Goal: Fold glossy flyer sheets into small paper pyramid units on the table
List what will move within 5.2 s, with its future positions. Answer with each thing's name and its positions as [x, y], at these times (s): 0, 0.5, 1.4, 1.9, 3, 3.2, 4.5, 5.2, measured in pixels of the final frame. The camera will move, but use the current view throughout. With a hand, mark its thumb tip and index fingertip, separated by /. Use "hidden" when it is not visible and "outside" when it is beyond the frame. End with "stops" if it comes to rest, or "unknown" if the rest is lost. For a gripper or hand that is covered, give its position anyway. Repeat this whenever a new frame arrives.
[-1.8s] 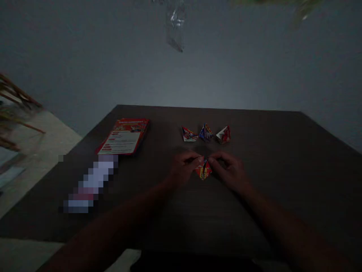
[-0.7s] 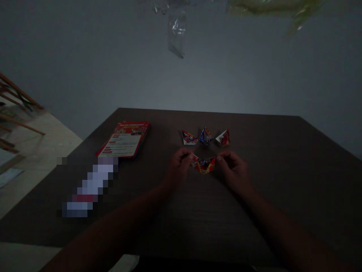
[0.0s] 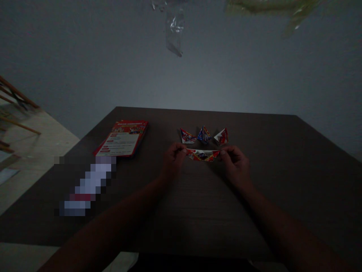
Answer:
left hand: [185, 151]/[186, 151] [183, 150]/[184, 152] [186, 154]/[183, 156] [187, 154]/[184, 154] [195, 157]/[185, 157] [196, 157]/[185, 157] [197, 163]/[202, 158] [199, 164]/[201, 162]
right hand: [222, 151]/[222, 153] [224, 150]/[224, 153] [216, 155]/[216, 158] [215, 156]/[217, 157] [208, 157]/[215, 162] [206, 156]/[215, 161] [209, 163]/[203, 160] [205, 165]/[203, 161]

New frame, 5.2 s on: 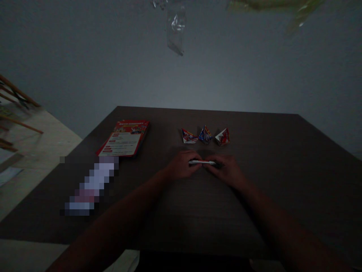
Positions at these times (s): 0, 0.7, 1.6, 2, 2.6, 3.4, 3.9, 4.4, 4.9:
left hand: [200, 165]/[202, 162] [203, 166]/[204, 163] [203, 166]/[205, 166] [203, 167]/[205, 167] [202, 164]/[204, 165] [204, 164]/[204, 172] [203, 170]/[202, 166] [203, 168]/[200, 165] [201, 163]/[200, 163]

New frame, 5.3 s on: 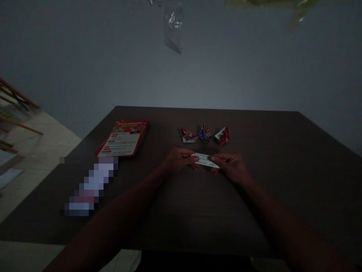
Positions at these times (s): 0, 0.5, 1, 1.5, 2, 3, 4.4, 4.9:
red folded paper boat: [204, 160] [204, 156] [202, 156] [201, 154] [201, 154] [206, 153] [205, 158] [206, 158]
left hand: [200, 160]/[201, 161] [199, 157]/[200, 155] [200, 156]/[193, 151] [204, 160]/[200, 151] [204, 161]/[200, 152] [207, 164]/[204, 153] [204, 162]/[202, 156] [201, 163]/[203, 154]
right hand: [211, 159]/[206, 159] [214, 155]/[205, 158] [206, 164]/[203, 155] [204, 164]/[203, 155] [204, 164]/[204, 155] [208, 161]/[204, 153] [209, 159]/[211, 159] [205, 160]/[203, 157]

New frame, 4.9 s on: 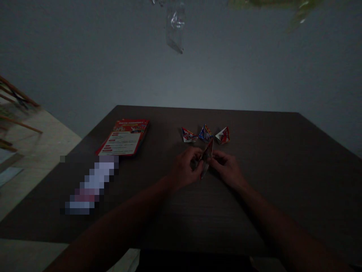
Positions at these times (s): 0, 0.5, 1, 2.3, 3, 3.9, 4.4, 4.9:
red folded paper boat: [206, 158] [205, 162] stops

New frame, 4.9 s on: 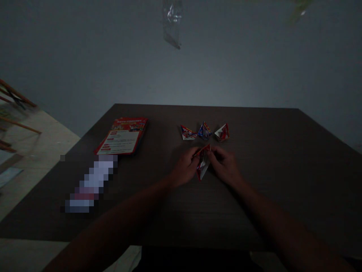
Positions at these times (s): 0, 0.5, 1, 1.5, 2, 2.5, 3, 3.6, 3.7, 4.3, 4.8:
red folded paper boat: [204, 162] [206, 160] [205, 158] [205, 153] [206, 149] [200, 149] [201, 144] [198, 137] stops
left hand: [199, 156]/[205, 151] [202, 155]/[206, 147] [199, 153]/[202, 149] [198, 152]/[199, 147] [194, 152]/[194, 146] [193, 150]/[193, 144] [196, 155]/[198, 145] [195, 155]/[199, 144] [195, 155]/[199, 146] [183, 151]/[184, 149] [132, 148]/[126, 149]
right hand: [208, 153]/[204, 154] [209, 153]/[206, 156] [209, 152]/[205, 153] [210, 151]/[209, 147] [210, 152]/[212, 145] [211, 151]/[212, 149] [208, 155]/[209, 153] [200, 163]/[201, 140] [201, 160]/[203, 141] [192, 166]/[195, 169] [194, 166]/[196, 169]

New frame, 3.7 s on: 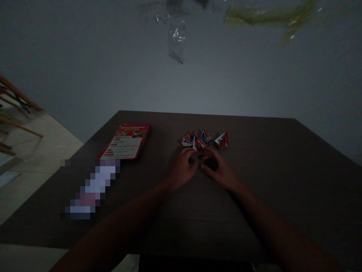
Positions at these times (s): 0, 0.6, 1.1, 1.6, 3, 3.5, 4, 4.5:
glossy red flyer sheet: [125, 142] [125, 142] [124, 139] [126, 138] [175, 185] [198, 183] [200, 185] [199, 186]
left hand: [196, 162]/[200, 153] [185, 158]/[186, 156] [137, 154]/[131, 155] [138, 150]/[132, 155] [204, 176]/[198, 182] [190, 156]/[187, 164] [195, 176]/[191, 178] [194, 176]/[189, 177]
right hand: [202, 167]/[204, 149] [194, 172]/[196, 175] [196, 172]/[198, 175] [197, 170]/[199, 173] [202, 184]/[197, 182] [216, 176]/[215, 180] [214, 171]/[215, 172] [213, 172]/[221, 177]

